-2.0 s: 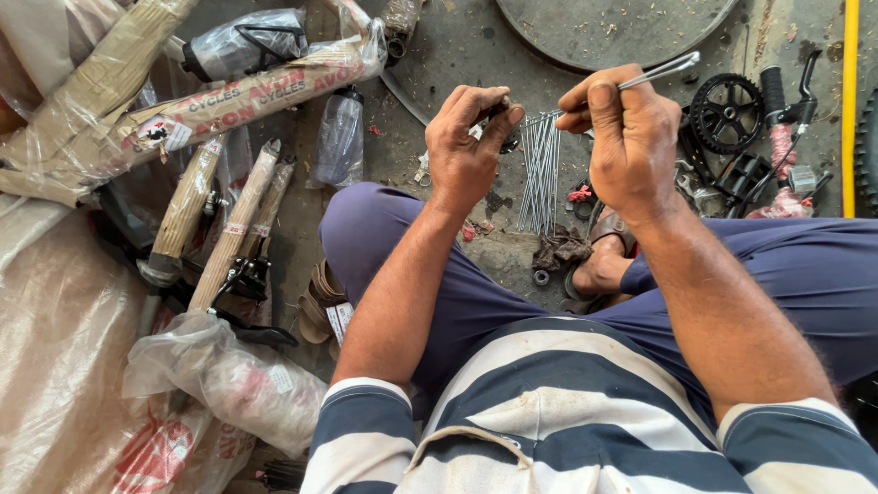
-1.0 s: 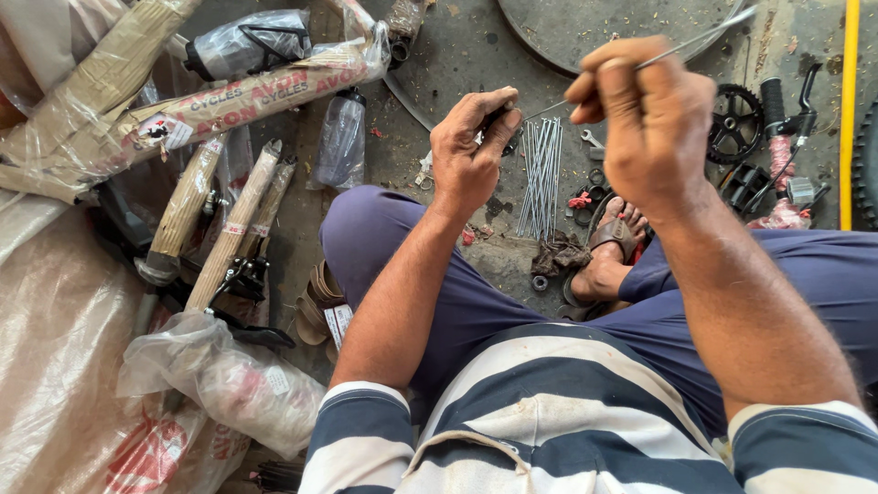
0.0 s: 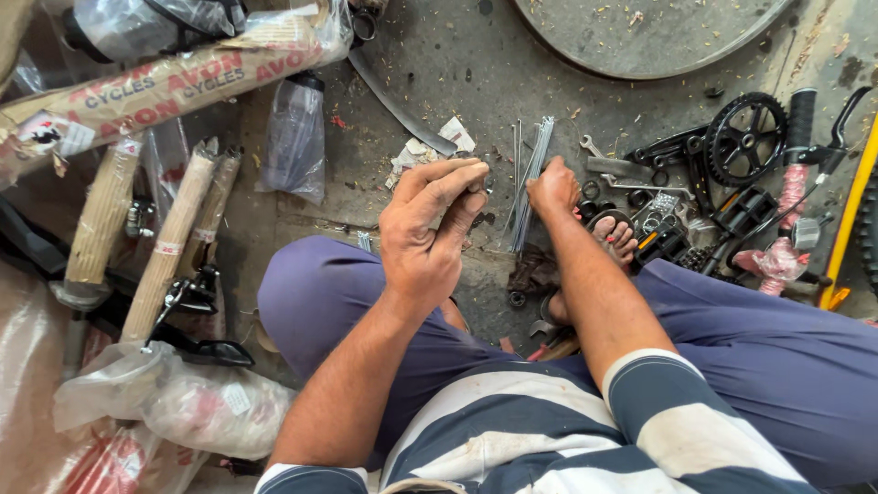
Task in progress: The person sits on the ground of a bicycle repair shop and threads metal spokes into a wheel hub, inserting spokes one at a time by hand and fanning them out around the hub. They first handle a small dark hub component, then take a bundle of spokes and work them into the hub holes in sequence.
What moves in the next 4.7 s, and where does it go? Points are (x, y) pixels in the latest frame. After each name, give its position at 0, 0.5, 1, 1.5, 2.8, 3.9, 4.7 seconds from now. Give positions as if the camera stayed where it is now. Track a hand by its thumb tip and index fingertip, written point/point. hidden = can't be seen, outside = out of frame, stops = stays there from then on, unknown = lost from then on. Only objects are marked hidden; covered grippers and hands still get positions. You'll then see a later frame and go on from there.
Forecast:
black bicycle wheel hub: (464, 176) (467, 194) (476, 196) (481, 194) (485, 192) (494, 192) (491, 196)
bundle of silver spokes: (538, 172) (595, 135) (645, 147) (692, 222) (662, 271) (644, 265) (551, 292)
left hand: (482, 196)/(480, 166) (494, 189)/(495, 163) (507, 179)/(507, 152) (509, 182)/(510, 155) (502, 175)/(508, 149) (500, 173)/(509, 151) (494, 178)/(509, 154)
right hand: (526, 175)/(550, 164) (572, 147)/(569, 142) (593, 153)/(590, 149) (659, 176)/(634, 162) (597, 196)/(575, 196) (580, 210)/(562, 207) (530, 239)/(513, 233)

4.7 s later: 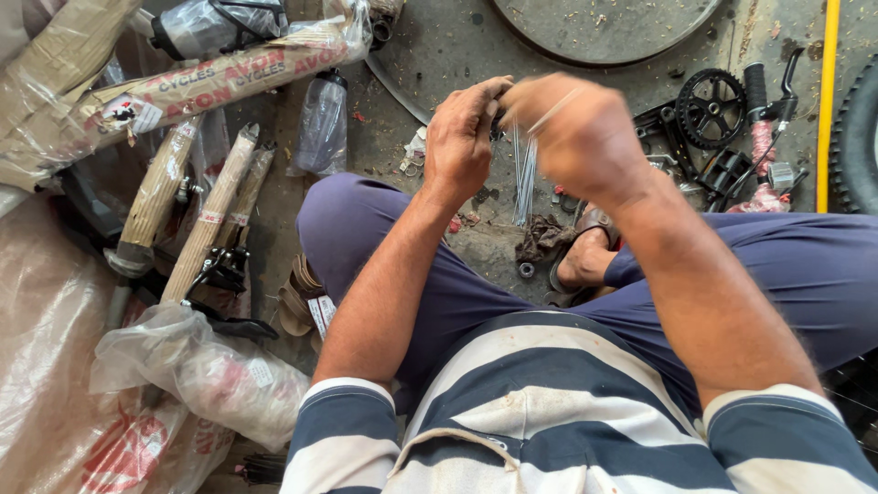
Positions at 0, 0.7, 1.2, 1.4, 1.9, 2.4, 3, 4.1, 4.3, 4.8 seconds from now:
black bicycle wheel hub: (494, 121) (476, 124) (471, 115) (470, 113) (486, 127) (495, 129) (495, 127) (483, 130) (490, 127) (497, 131)
single silver spoke: hidden (528, 176) (544, 146) (590, 55) (611, 39) (526, 100) hidden hidden hidden hidden
single silver spoke: hidden hidden hidden hidden hidden hidden hidden (591, 68) (635, 16) (583, 87)
left hand: (495, 104)/(506, 80) (461, 140)/(483, 116) (458, 125)/(476, 101) (466, 116)/(480, 100) (484, 120)/(499, 102) (487, 125)/(506, 99) (513, 146)/(488, 83) (490, 149)/(472, 66) (494, 149)/(478, 63) (503, 150)/(485, 62)
right hand: (527, 104)/(513, 94) (517, 175)/(535, 171) (535, 166)/(534, 155) (553, 83)/(553, 77) (558, 67)/(559, 62) (536, 98)/(525, 82) (511, 113)/(519, 97) (553, 98)/(555, 94) (580, 52)/(583, 51) (538, 106)/(536, 100)

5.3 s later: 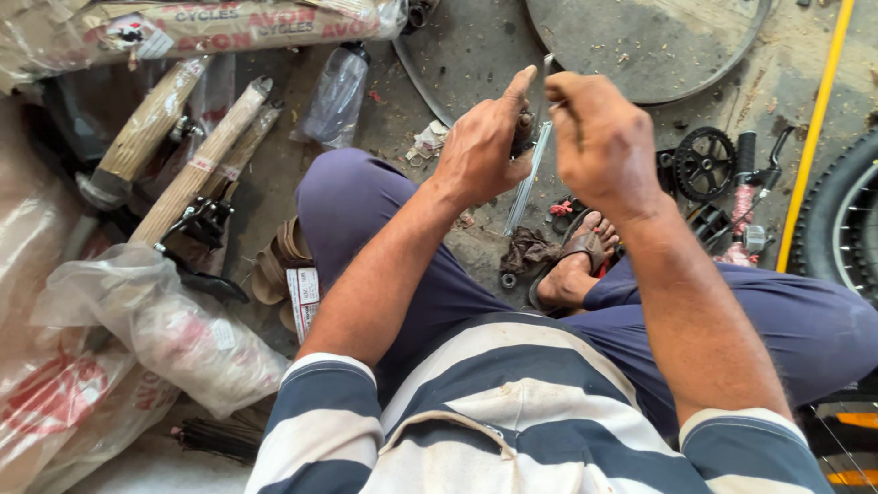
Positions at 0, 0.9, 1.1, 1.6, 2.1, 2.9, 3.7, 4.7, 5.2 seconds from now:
black bicycle wheel hub: (520, 133) (547, 121) (552, 147) (587, 150) (580, 37) (469, 120) (481, 123) (486, 202) (481, 197)
bundle of silver spokes: hidden (653, 111) (748, 77) (777, 71) (450, 57) (333, 129) (328, 110) (404, 121) (399, 117)
bundle of silver spokes: (528, 178) (528, 178) (528, 178) (528, 178) (528, 178) (532, 170) (631, 107) (672, 225) (557, 212)
left hand: (523, 154)/(524, 64) (581, 155)/(553, 44) (493, 155)/(550, 55) (525, 126)/(644, 168) (510, 94)/(477, 70) (428, 129)/(405, 127) (429, 106)/(387, 113) (451, 150)/(433, 144) (450, 141)/(430, 141)
right hand: (563, 110)/(554, 85) (613, 108)/(600, 111) (719, 62)/(668, 78) (785, 83)/(738, 57) (601, 104)/(620, 48) (519, 182)/(535, 176) (606, 108)/(597, 111) (588, 197)/(576, 190) (549, 196)/(539, 177)

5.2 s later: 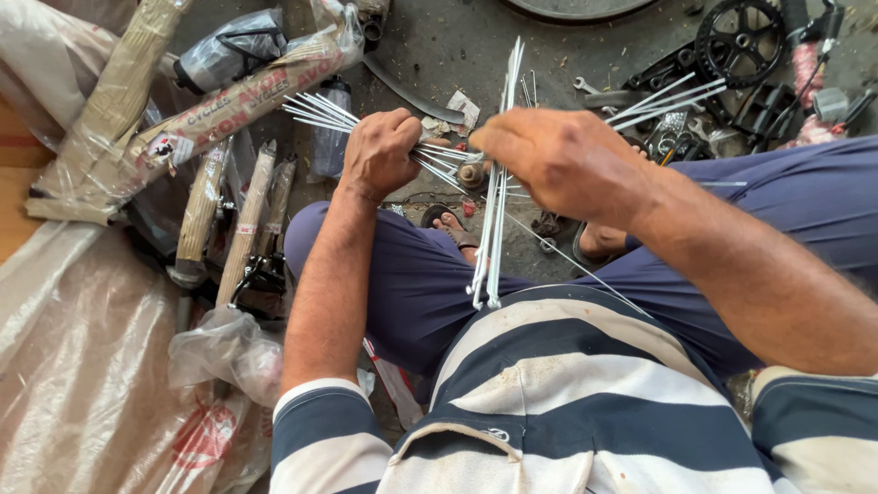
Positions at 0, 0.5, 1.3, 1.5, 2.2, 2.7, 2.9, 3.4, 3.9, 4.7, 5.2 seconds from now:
black bicycle wheel hub: (473, 176) (468, 179) (476, 168) (477, 170) (480, 168) (478, 167) (483, 163) (492, 153) (491, 149) (493, 153) (491, 140)
bundle of silver spokes: (498, 172) (532, 148) (616, 106) (591, 118) (575, 155) (512, 165) (469, 129) (456, 118) (583, 75) (552, 96) (617, 84)
left hand: (426, 135)/(405, 142) (441, 144)/(403, 146) (435, 132)/(403, 140) (425, 135)/(405, 139) (428, 135)/(408, 141) (430, 136)/(408, 139) (423, 135)/(408, 135) (424, 128)/(416, 125) (433, 121)/(408, 127) (427, 122)/(412, 128) (430, 113)/(408, 123)
right hand: (504, 156)/(485, 142) (514, 155)/(491, 126) (533, 113)/(527, 115) (520, 123)/(516, 119) (512, 155)/(511, 143) (501, 160)/(492, 148) (495, 130)/(485, 115) (490, 115)/(492, 101) (546, 94)/(542, 102) (517, 120)/(521, 123) (587, 75)/(582, 72)

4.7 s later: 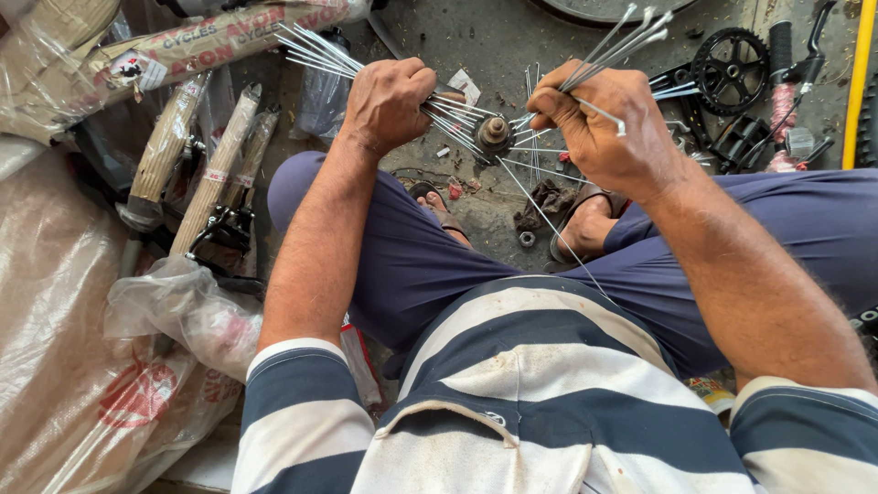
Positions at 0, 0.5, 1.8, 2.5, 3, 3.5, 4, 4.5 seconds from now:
black bicycle wheel hub: (494, 134) (495, 121) (504, 117) (505, 114) (507, 114) (504, 107) (507, 104) (468, 83)
bundle of silver spokes: (379, 82) (375, 79) (381, 76) (383, 75) (386, 74) (382, 71) (382, 72) (330, 75)
bundle of silver spokes: (590, 69) (681, 55) (642, 69) (638, 65) (604, 93) (681, 96) (605, 102) hidden
left hand: (432, 91)/(417, 94) (437, 82)/(413, 88) (458, 75)/(423, 82) (460, 74)/(419, 83) (466, 77)/(425, 83) (464, 71)/(420, 81) (467, 69)/(420, 79) (411, 59)/(372, 74)
right hand: (538, 96)/(539, 101) (623, 56)/(617, 53) (596, 71)/(600, 60) (605, 44)/(611, 23) (541, 95)/(548, 89) (631, 93)/(601, 92) (537, 116)/(532, 108) (560, 150)/(562, 140)

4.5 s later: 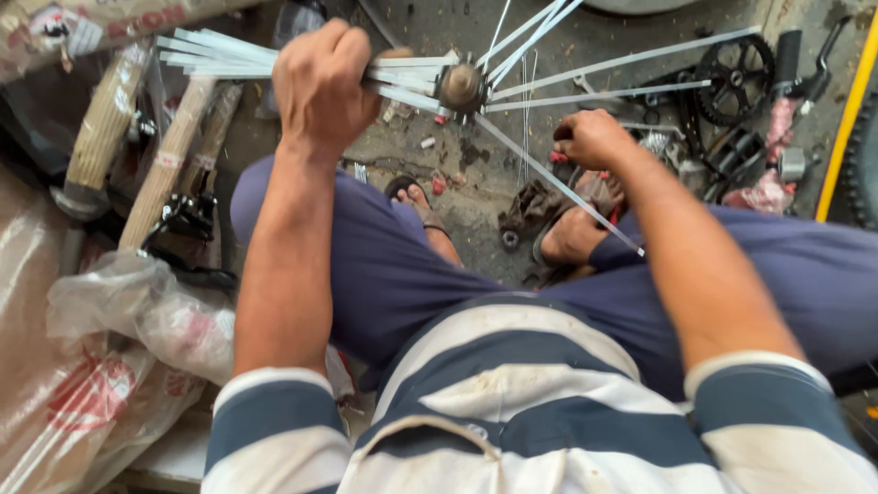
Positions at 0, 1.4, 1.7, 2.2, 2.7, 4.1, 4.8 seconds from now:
black bicycle wheel hub: (461, 88) (459, 64) (476, 75) (482, 77) (477, 73) outside (503, 62)
bundle of silver spokes: (302, 69) (301, 57) (318, 56) (325, 53) (314, 31) hidden (422, 111)
small bunch of silver spokes: (527, 123) outside (650, 131) (566, 143) outside (579, 155) outside
left hand: (397, 55)/(351, 69) (403, 37)/(350, 55) (421, 42)/(370, 56) (425, 41)/(374, 61) (401, 15)/(376, 34) unknown
right hand: (551, 149)/(554, 137) outside (601, 92)/(590, 92) (539, 112)/(553, 94) outside/(853, 144) (528, 142)/(489, 134) (624, 38)/(614, 28)

